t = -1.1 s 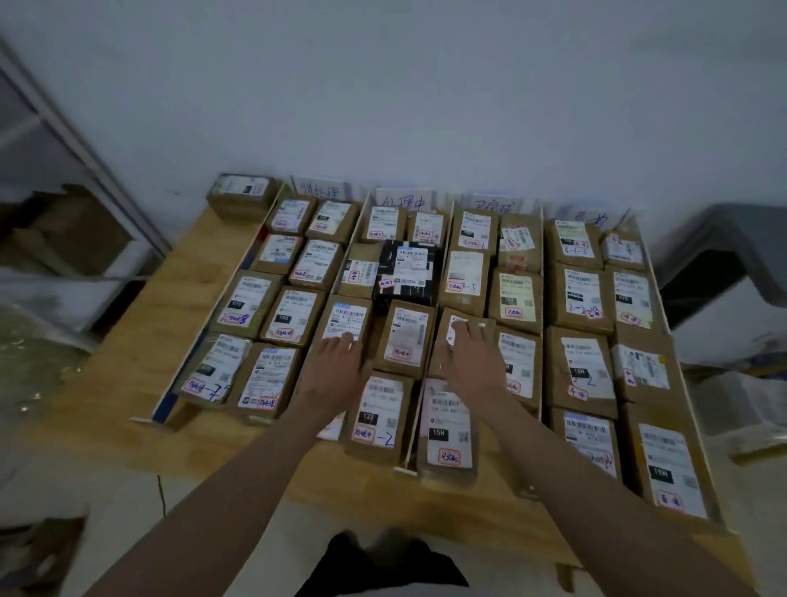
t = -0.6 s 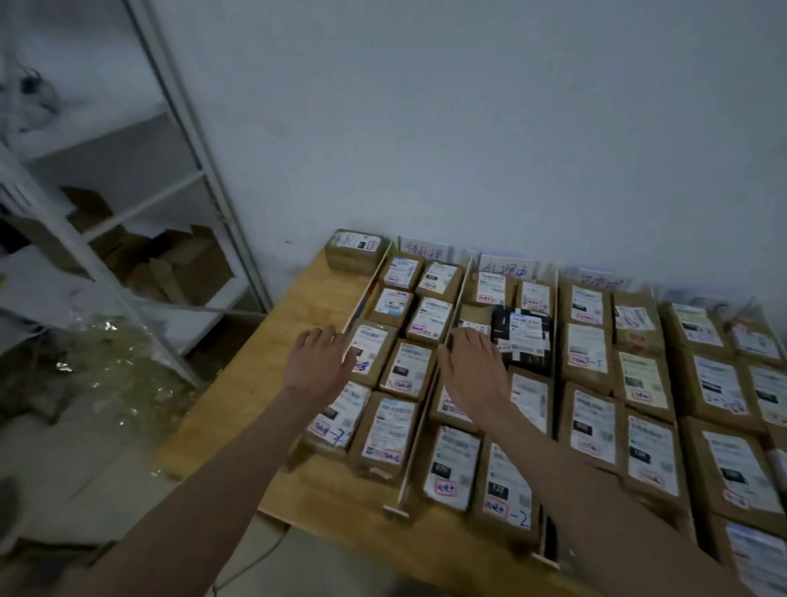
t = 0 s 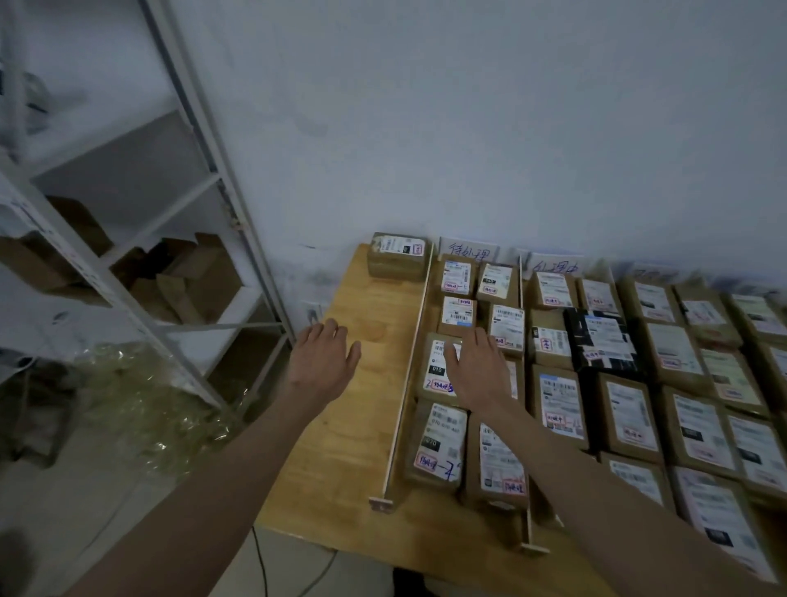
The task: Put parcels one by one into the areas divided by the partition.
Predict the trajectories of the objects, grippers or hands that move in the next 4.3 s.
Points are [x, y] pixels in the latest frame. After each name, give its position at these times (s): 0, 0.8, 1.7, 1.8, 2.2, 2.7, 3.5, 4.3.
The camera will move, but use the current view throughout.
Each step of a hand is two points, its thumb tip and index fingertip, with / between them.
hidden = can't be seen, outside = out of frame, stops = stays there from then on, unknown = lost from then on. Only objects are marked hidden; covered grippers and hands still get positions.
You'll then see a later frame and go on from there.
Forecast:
brown cardboard parcel with white 070 label: [398, 255] [398, 255] [388, 268] [387, 273] [384, 273] [386, 261] [515, 387] outside
left hand: [356, 342]/[342, 333] [369, 251]/[358, 251] [380, 263]/[362, 257] [377, 265]/[364, 252] [369, 269]/[362, 275] [351, 262]/[341, 259] [435, 387]/[417, 365] [744, 539]/[687, 489]
right hand: [450, 344]/[462, 335] [431, 249]/[438, 249] [402, 267]/[414, 263] [401, 265]/[415, 262] [396, 279]/[399, 287] [402, 263]/[405, 275] [544, 409]/[547, 433] outside

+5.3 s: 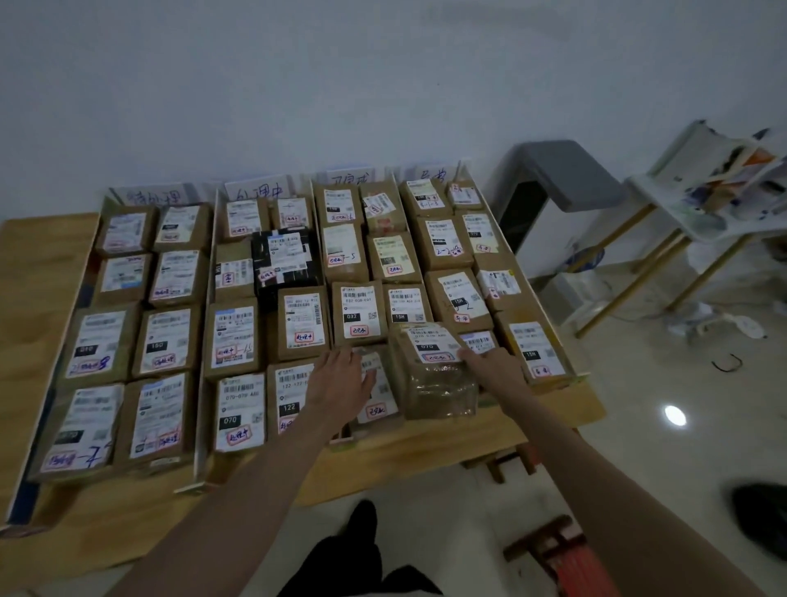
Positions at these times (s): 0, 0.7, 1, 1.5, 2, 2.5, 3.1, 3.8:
brown cardboard parcel with white 070 label: [433, 363] [435, 359] [425, 361] [426, 359] [424, 354] stops
left hand: [372, 367]/[359, 350] [382, 371]/[366, 367] [383, 398]/[369, 371] [380, 401]/[368, 369] [381, 401]/[368, 366] [383, 386]/[369, 365] [394, 403]/[374, 361] [377, 375]/[358, 327]
right hand: [461, 348]/[465, 368] [456, 340]/[475, 363] [442, 350]/[456, 372] [449, 347]/[459, 368] [447, 344]/[455, 366] [440, 366]/[445, 376] [427, 382]/[431, 341] [428, 384]/[434, 339]

